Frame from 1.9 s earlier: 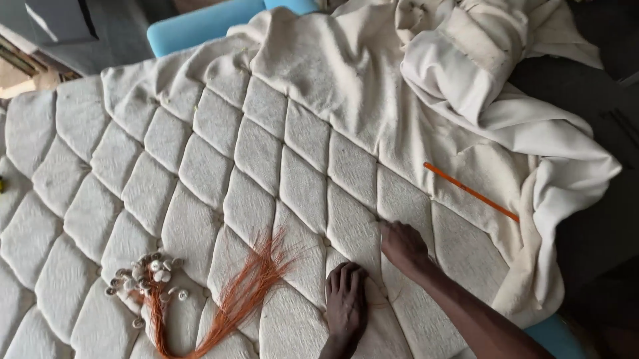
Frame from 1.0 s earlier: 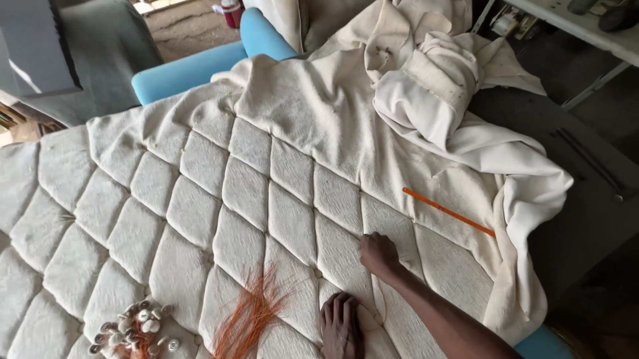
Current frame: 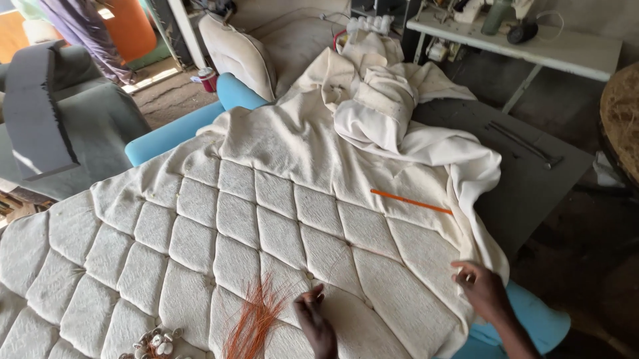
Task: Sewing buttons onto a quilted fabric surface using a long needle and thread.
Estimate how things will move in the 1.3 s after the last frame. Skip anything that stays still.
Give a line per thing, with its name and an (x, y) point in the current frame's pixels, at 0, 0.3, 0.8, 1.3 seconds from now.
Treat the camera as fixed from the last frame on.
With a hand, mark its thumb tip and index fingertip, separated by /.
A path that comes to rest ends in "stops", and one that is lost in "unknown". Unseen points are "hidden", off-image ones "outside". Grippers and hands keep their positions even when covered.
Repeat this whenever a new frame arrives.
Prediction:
covered button with orange thread: (461, 271) (413, 226) (373, 238) (366, 233)
left hand: (307, 298)/(314, 294) (233, 288)/(238, 287) (181, 291)/(180, 291) (226, 257)/(213, 252)
right hand: (455, 277)/(450, 267) (413, 230)/(410, 226) (375, 235)/(371, 235) (368, 232)/(362, 231)

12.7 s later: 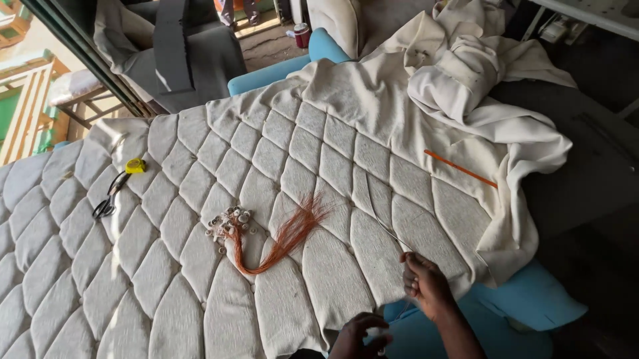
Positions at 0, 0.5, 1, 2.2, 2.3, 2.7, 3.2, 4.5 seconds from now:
covered button with orange thread: hidden (352, 266) (357, 259) (382, 263) (382, 261) (375, 255) (385, 262) (403, 264)
left hand: (386, 320)/(384, 312) (350, 262)/(360, 259) (359, 255)/(367, 252) (384, 261)/(384, 263) (380, 258)/(379, 261) (375, 250)/(375, 251) (383, 254)/(381, 257) (403, 260)/(401, 261)
right hand: (405, 255)/(400, 261) (386, 313)/(385, 328) (398, 272)/(389, 269) (389, 260)/(384, 255) (389, 257)/(384, 258) (388, 264)/(385, 265) (385, 271)/(386, 273) (410, 258)/(405, 259)

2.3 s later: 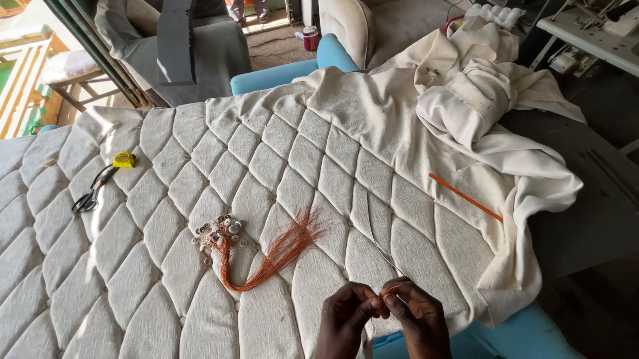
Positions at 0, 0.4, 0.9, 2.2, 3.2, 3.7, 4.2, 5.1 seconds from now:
covered button with orange thread: (379, 301) (372, 293) (383, 303) (405, 313) (414, 338) (421, 333) (389, 301) (333, 247)
left hand: (378, 299)/(376, 301) (374, 291)/(373, 291) (383, 298)/(380, 300) (405, 308)/(402, 307) (427, 333)/(432, 332) (421, 325)/(418, 328) (390, 326)/(392, 331) (336, 251)/(342, 259)
right hand: (388, 297)/(382, 297) (386, 303)/(381, 302) (381, 312)/(382, 312) (413, 308)/(407, 308) (444, 337)/(441, 333) (433, 327)/(436, 340) outside/(412, 324) (385, 269)/(393, 246)

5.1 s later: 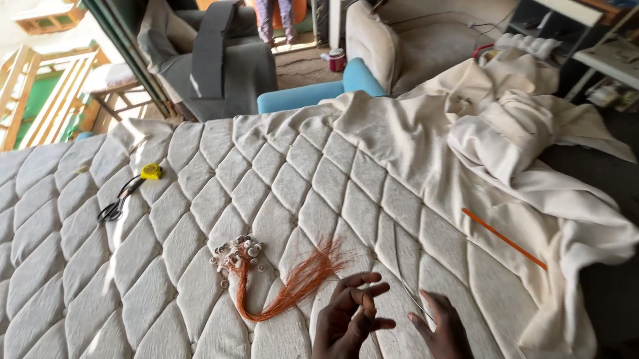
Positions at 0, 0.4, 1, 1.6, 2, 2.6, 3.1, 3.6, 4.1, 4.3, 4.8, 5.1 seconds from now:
long curved upholstery needle: (402, 279) (402, 279) (420, 234) (407, 234) (417, 260) (445, 218) (443, 199) (428, 206) (437, 190) (427, 196) (415, 215) (412, 202)
left hand: (372, 309)/(376, 316) (311, 250)/(313, 248) (342, 268)/(344, 274) (340, 263)/(341, 267) (341, 270)/(342, 271) (342, 267)/(343, 266) (343, 268)/(342, 266) (342, 265)/(344, 267) (345, 281)/(348, 286) (340, 266)/(345, 276) (344, 270)/(344, 276) (345, 262)/(346, 267)
right hand: (411, 314)/(420, 289) (398, 288)/(408, 272) (405, 225)/(400, 211) (398, 230)/(393, 229) (413, 244)/(409, 241) (411, 208)/(407, 210) (392, 200)/(392, 205) (387, 212)/(388, 220) (393, 214)/(398, 219) (384, 214)/(383, 213) (379, 214)/(380, 216) (383, 230)/(373, 215)

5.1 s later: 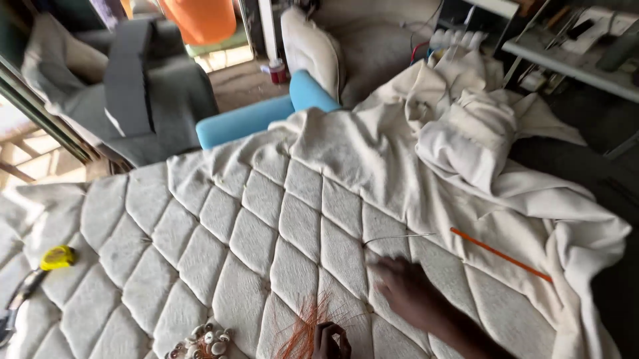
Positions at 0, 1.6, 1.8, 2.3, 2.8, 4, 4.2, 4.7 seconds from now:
covered button with orange thread: hidden (418, 323) (449, 270) (452, 250) (446, 245) stops
left hand: (344, 332)/(346, 338) (427, 323)/(426, 317) (435, 267)/(438, 260) (445, 236)/(445, 229) (448, 234)/(450, 228) (444, 231)/(446, 228) stops
right hand: (385, 287)/(369, 269) (439, 311)/(438, 313) (456, 262)/(449, 261) (447, 239)/(447, 245) (443, 243)/(441, 242) (443, 240)/(443, 242) (442, 240)/(444, 243) (442, 236)/(441, 238)

